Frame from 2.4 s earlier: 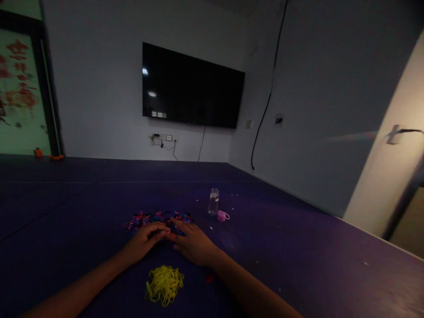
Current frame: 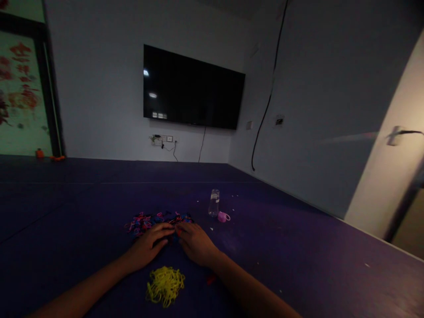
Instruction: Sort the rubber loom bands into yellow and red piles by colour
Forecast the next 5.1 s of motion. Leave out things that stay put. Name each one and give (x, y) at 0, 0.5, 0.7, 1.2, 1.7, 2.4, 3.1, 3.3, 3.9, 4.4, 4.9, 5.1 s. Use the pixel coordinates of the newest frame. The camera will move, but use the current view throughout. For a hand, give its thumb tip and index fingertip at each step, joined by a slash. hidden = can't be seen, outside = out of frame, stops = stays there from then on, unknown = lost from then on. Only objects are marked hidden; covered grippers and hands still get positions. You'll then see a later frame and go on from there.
left hand: (166, 240)/(177, 233) (166, 239)/(178, 230) (166, 241)/(179, 234) (165, 240)/(176, 224) (167, 247)/(178, 228) (169, 248)/(170, 252) (163, 232)/(172, 224) (164, 233)/(172, 225) (163, 234)/(173, 226) (167, 240)/(178, 232) (167, 242)/(179, 228) (166, 238)/(176, 224)
right hand: (182, 241)/(174, 235) (181, 242)/(172, 234) (180, 243)/(172, 232) (181, 246)/(173, 227) (180, 247)/(173, 222) (183, 242)/(177, 217) (182, 243)/(171, 226) (181, 244)/(171, 226) (180, 246)/(168, 229) (179, 247)/(170, 233) (180, 246)/(171, 228) (183, 241)/(175, 219)

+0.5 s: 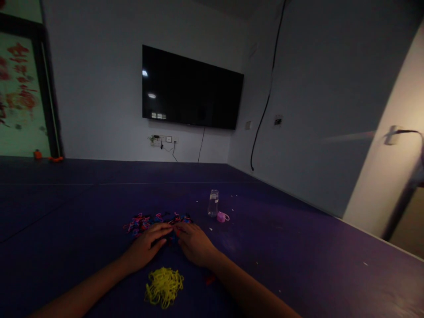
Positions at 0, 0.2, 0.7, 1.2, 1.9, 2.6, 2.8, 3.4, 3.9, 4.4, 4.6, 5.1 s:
left hand: (165, 239)/(177, 231) (165, 242)/(178, 234) (164, 240)/(176, 225) (166, 248)/(178, 228) (168, 249)/(170, 253) (162, 233)/(171, 224) (163, 234)/(172, 226) (163, 235)/(172, 227) (167, 240)/(177, 232) (166, 243)/(178, 228) (165, 239)/(175, 225) (164, 243)/(174, 241)
right hand: (181, 243)/(171, 235) (180, 244)/(172, 233) (180, 247)/(172, 227) (180, 248)/(172, 223) (183, 243)/(176, 217) (181, 244)/(171, 227) (180, 245)/(171, 226) (179, 246)/(167, 230) (178, 248)/(170, 234) (179, 247)/(170, 228) (183, 242)/(175, 220) (183, 238)/(181, 238)

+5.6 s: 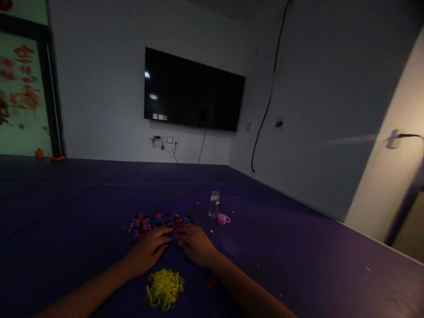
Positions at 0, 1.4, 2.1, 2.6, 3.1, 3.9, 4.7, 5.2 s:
bunch of red loom bands: (180, 235) (177, 238) (174, 244) (174, 243) (174, 243) (173, 239) (178, 232) (178, 237)
left hand: (163, 245)/(173, 243) (164, 243)/(172, 238) (163, 241)/(167, 244) (164, 237)/(166, 242) (165, 237)/(166, 243) (166, 237)/(167, 233) (167, 241)/(171, 229) (166, 246)/(175, 240)
right hand: (179, 244)/(174, 242) (177, 248)/(173, 245) (174, 254)/(168, 249) (174, 253)/(165, 242) (174, 253)/(167, 244) (173, 256)/(164, 238) (176, 249)/(169, 227) (177, 248)/(172, 241)

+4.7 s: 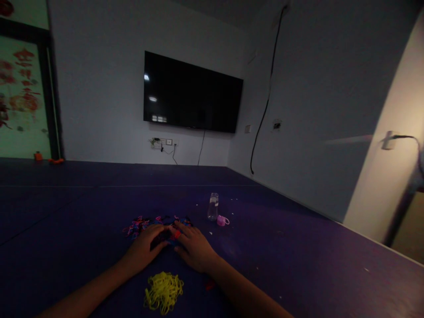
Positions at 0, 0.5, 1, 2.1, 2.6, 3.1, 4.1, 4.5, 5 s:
bunch of red loom bands: (177, 234) (177, 239) (177, 238) (178, 238) (177, 237) (177, 234) (180, 228) (194, 220) (187, 226)
left hand: (166, 243)/(171, 231) (165, 249)/(174, 242) (164, 247)/(175, 239) (165, 246)/(178, 235) (166, 251)/(178, 237) (168, 252)/(179, 234) (167, 248)/(178, 232) (164, 245)/(172, 240) (165, 249)/(172, 244)
right hand: (175, 252)/(168, 230) (176, 250)/(172, 243) (176, 252)/(172, 241) (176, 251)/(170, 241) (175, 253)/(169, 239) (174, 255)/(169, 237) (180, 246)/(175, 223) (190, 235)/(191, 213) (185, 238)/(183, 224)

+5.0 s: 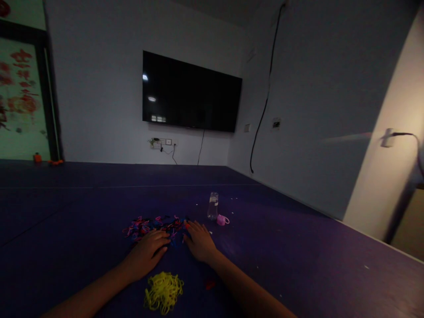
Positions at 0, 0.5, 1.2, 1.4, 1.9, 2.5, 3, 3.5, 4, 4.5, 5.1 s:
bunch of red loom bands: (187, 226) (179, 235) (184, 230) (181, 231) (179, 237) (178, 238) (177, 235) (178, 234) (180, 231) (186, 224) (182, 230)
left hand: (166, 248)/(172, 244) (165, 248)/(173, 243) (169, 253)/(179, 246) (166, 248)/(175, 240) (160, 245)/(175, 236) (163, 244)/(179, 236) (163, 242)/(176, 228) (166, 249)/(177, 231) (165, 247)/(177, 229) (163, 247)/(172, 240) (166, 249)/(174, 242)
right hand: (185, 237)/(183, 224) (179, 244)/(171, 235) (184, 237)/(177, 233) (182, 239)/(174, 233) (178, 247)/(172, 247) (178, 247)/(172, 244) (177, 251)/(170, 236) (177, 254)/(170, 228) (178, 252)/(173, 224) (185, 238)/(181, 220) (181, 239)/(177, 232)

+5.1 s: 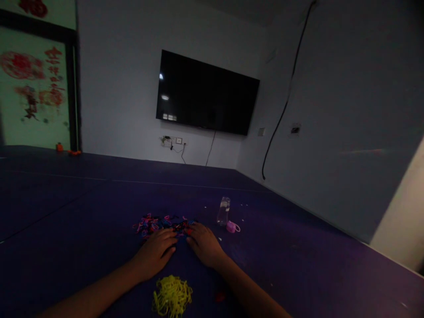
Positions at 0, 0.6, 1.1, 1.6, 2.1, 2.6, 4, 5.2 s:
bunch of red loom bands: (189, 231) (188, 234) (187, 236) (187, 234) (184, 239) (185, 238) stops
left hand: (173, 249)/(180, 244) (172, 251)/(180, 245) (172, 251)/(182, 241) (172, 249)/(181, 237) (171, 242)/(182, 230) (172, 242)/(186, 233) stops
right hand: (188, 241)/(184, 233) (188, 242)/(181, 239) (187, 243)/(179, 237) (187, 242)/(180, 234) (183, 248)/(177, 238) (183, 248)/(178, 241) (185, 245)/(177, 235) (184, 247)/(178, 233)

